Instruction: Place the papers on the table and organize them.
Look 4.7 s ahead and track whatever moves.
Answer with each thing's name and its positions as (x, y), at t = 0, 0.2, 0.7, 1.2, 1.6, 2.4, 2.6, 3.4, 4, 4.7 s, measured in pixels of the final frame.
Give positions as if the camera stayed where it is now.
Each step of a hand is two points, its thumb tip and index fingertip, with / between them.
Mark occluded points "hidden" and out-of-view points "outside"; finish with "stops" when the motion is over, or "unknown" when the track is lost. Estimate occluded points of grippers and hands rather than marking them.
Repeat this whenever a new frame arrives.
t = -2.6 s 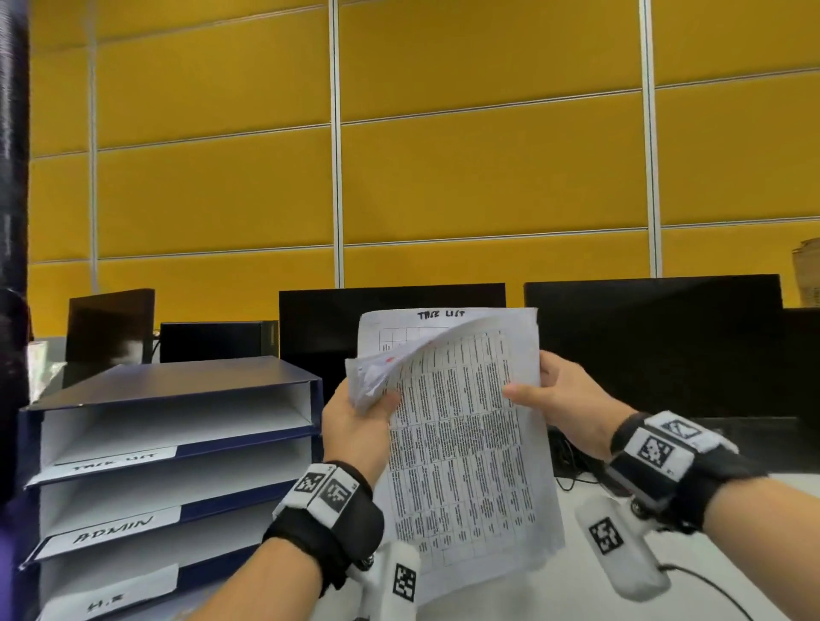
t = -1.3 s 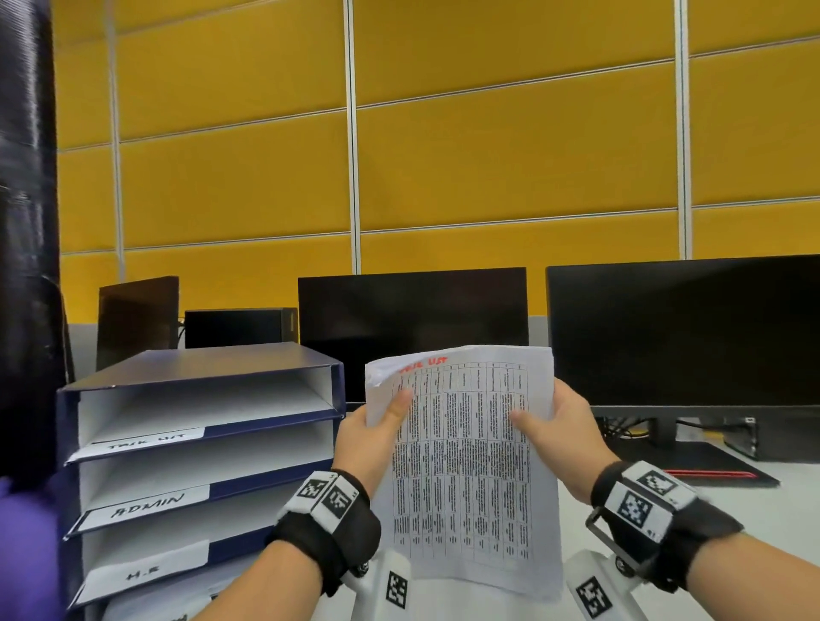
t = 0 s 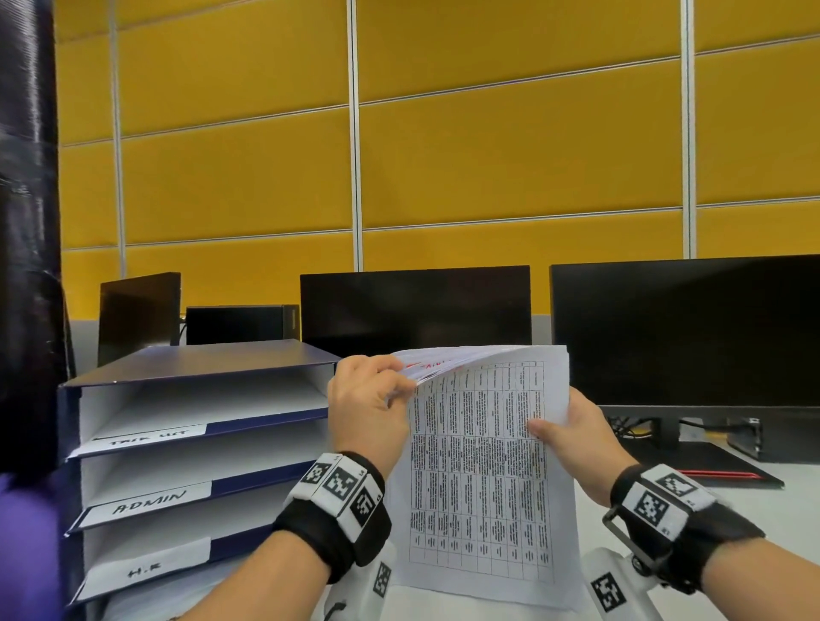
stack of printed papers marked Task List: (479, 471) (479, 472) (479, 473) (479, 475) (486, 475) (517, 436) (535, 401) (504, 465) stops
left hand: (405, 391)/(413, 389) (404, 389)/(408, 373) (407, 397)/(414, 389) (423, 405)/(419, 399) (433, 416)/(437, 419) (382, 385)/(381, 402) (381, 382)/(378, 399) (415, 389)/(413, 380) (401, 369)/(405, 389) (417, 366)/(409, 363)
right hand: (530, 420)/(529, 392) (531, 421)/(529, 392) (529, 423)/(530, 393) (530, 423)/(528, 392) (535, 421)/(533, 397) (613, 372)/(604, 361) (637, 336)/(625, 328) (574, 402)/(563, 391) (570, 404)/(571, 386) (559, 404)/(562, 391)

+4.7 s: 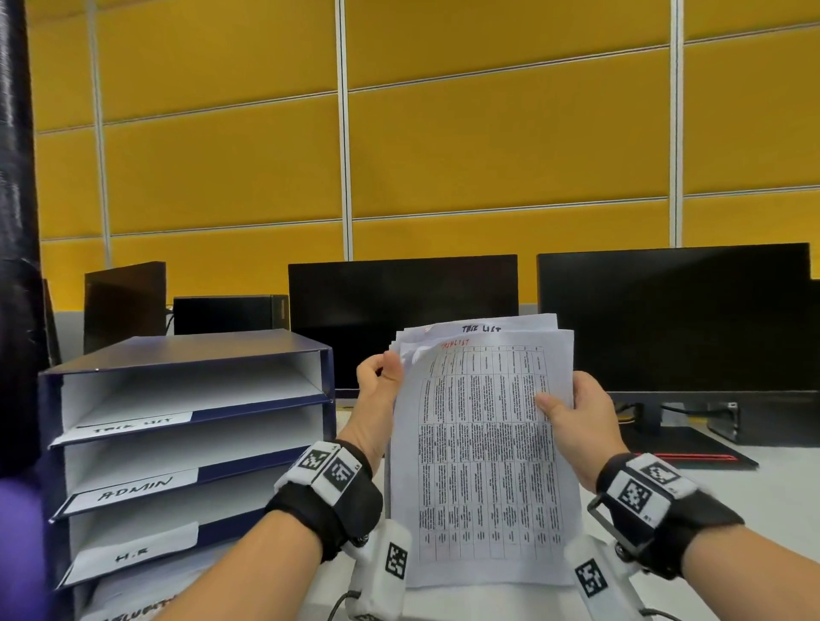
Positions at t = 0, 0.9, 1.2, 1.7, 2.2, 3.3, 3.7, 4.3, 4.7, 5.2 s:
stack of printed papers marked Task List: (482, 452) (464, 450) (465, 454) (462, 457) (462, 456) (465, 452) (469, 453) (461, 437) (454, 445) (460, 445)
left hand: (399, 351)/(394, 350) (393, 358)/(388, 331) (408, 353)/(397, 332) (402, 357)/(399, 340) (393, 373)/(388, 357) (393, 380)/(393, 365) (388, 382)/(390, 387) (386, 357)/(387, 343) (387, 435)/(382, 421) (408, 396)/(378, 390)
right hand: (541, 389)/(545, 376) (510, 397)/(509, 358) (510, 397)/(527, 324) (516, 366)/(514, 331) (510, 378)/(510, 352) (517, 401)/(520, 361) (520, 401)/(522, 366) (512, 384)/(507, 350) (515, 453)/(513, 422) (502, 432)/(515, 399)

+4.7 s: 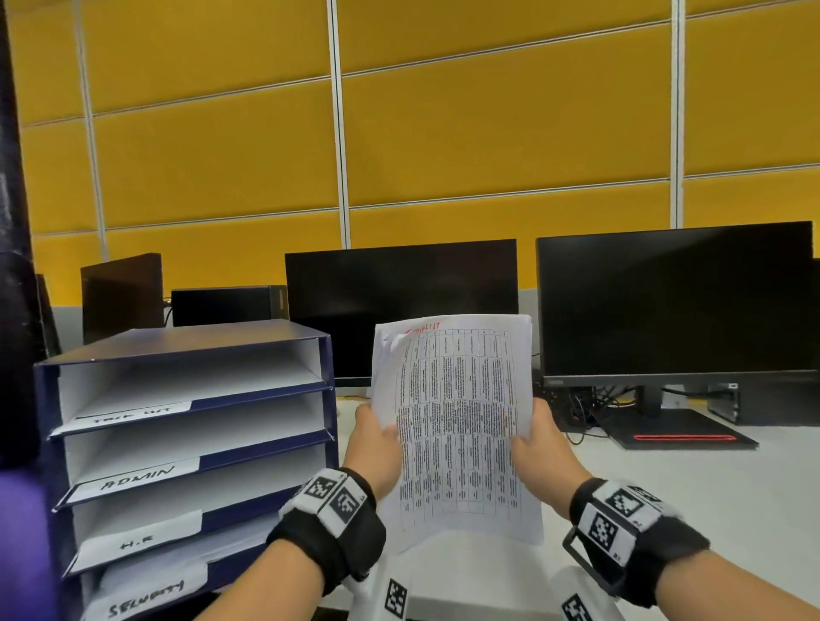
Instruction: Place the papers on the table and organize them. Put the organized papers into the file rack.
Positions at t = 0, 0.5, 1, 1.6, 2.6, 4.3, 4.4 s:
stack of printed papers marked Task List: (455, 429) (460, 428) (461, 430) (452, 429) (249, 549) (186, 406) (180, 405)
left hand: (387, 421)/(382, 407) (408, 382)/(378, 376) (399, 342)/(379, 334) (380, 452)/(379, 441) (115, 606)/(109, 588) (90, 403)/(90, 416) (78, 403)/(85, 417)
right hand: (516, 436)/(513, 406) (502, 415)/(515, 383) (511, 370)/(526, 331) (514, 469)/(503, 442) (336, 563)/(333, 529) (311, 402)/(307, 396) (308, 402)/(303, 394)

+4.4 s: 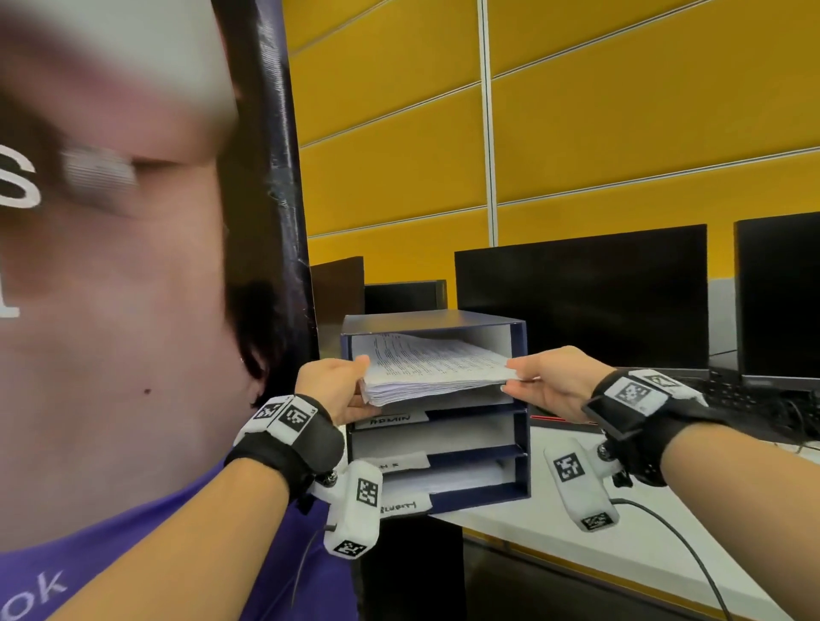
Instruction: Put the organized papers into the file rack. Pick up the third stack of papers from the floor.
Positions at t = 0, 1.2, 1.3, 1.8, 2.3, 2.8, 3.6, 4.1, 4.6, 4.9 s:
left hand: (369, 362)/(371, 371) (369, 373)/(365, 379) (367, 371)/(367, 375) (369, 384)/(366, 357) (365, 391)/(367, 355) (365, 391)/(372, 353) (384, 436)/(402, 439) outside outside outside
right hand: (517, 375)/(507, 370) (505, 355)/(506, 362) (503, 351)/(503, 362) (510, 385)/(496, 353) (510, 380)/(500, 352) (509, 384)/(499, 340) (550, 406)/(526, 408) outside outside outside

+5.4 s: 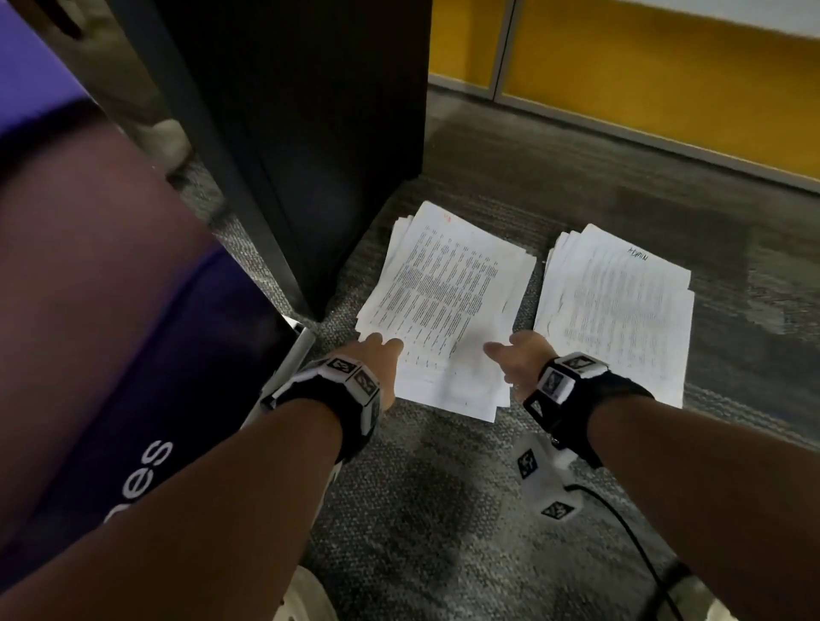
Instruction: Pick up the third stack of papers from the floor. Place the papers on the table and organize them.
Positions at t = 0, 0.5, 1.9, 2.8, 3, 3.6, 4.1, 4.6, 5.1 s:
stack of printed papers marked HR: (445, 307) (438, 301) (440, 303) (367, 262) hidden hidden hidden hidden hidden
left hand: (377, 377)/(396, 349) (364, 395)/(388, 365) (374, 386)/(373, 363) (208, 212)/(210, 219) unknown
right hand: (481, 346)/(495, 353) (439, 326)/(472, 341) (474, 327)/(491, 318) (667, 487)/(591, 284) unknown

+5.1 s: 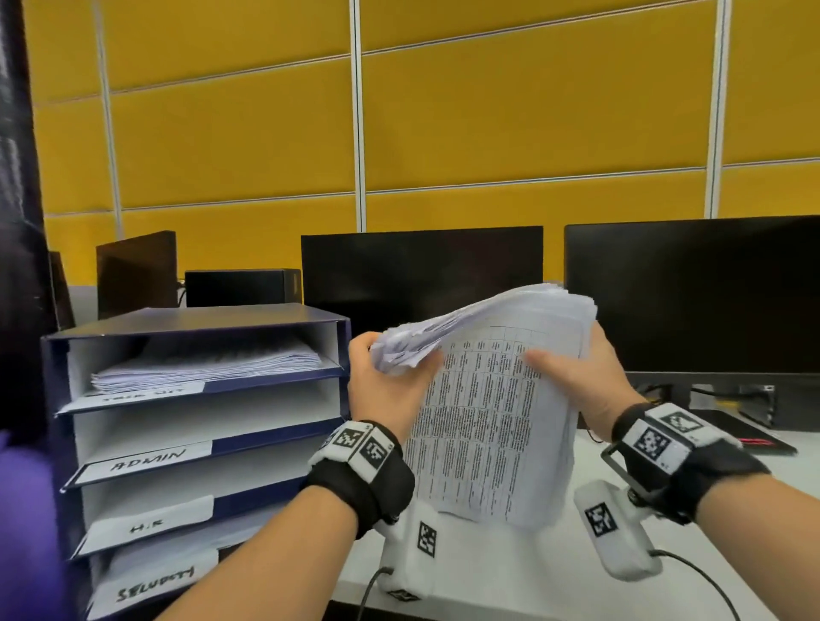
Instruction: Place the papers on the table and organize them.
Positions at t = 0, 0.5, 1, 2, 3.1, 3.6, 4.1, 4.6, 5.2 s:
stack of printed papers marked HR: (487, 403) (500, 407) (501, 419) (509, 420) (497, 425) (528, 433) (549, 437) (630, 423) (595, 419)
left hand: (442, 353)/(395, 336) (451, 328)/(421, 321) (466, 329)/(419, 274) (473, 327)/(423, 287) (400, 305)/(386, 315) (420, 314)/(399, 304) (439, 323)/(433, 311) (402, 290)/(407, 297) (498, 318)/(498, 313)
right hand: (519, 350)/(547, 313) (535, 339)/(550, 298) (543, 344)/(538, 282) (546, 355)/(552, 334) (544, 353)/(544, 335) (598, 357)/(594, 340) (610, 359)/(608, 340) (696, 353)/(700, 332) (660, 350)/(658, 330)

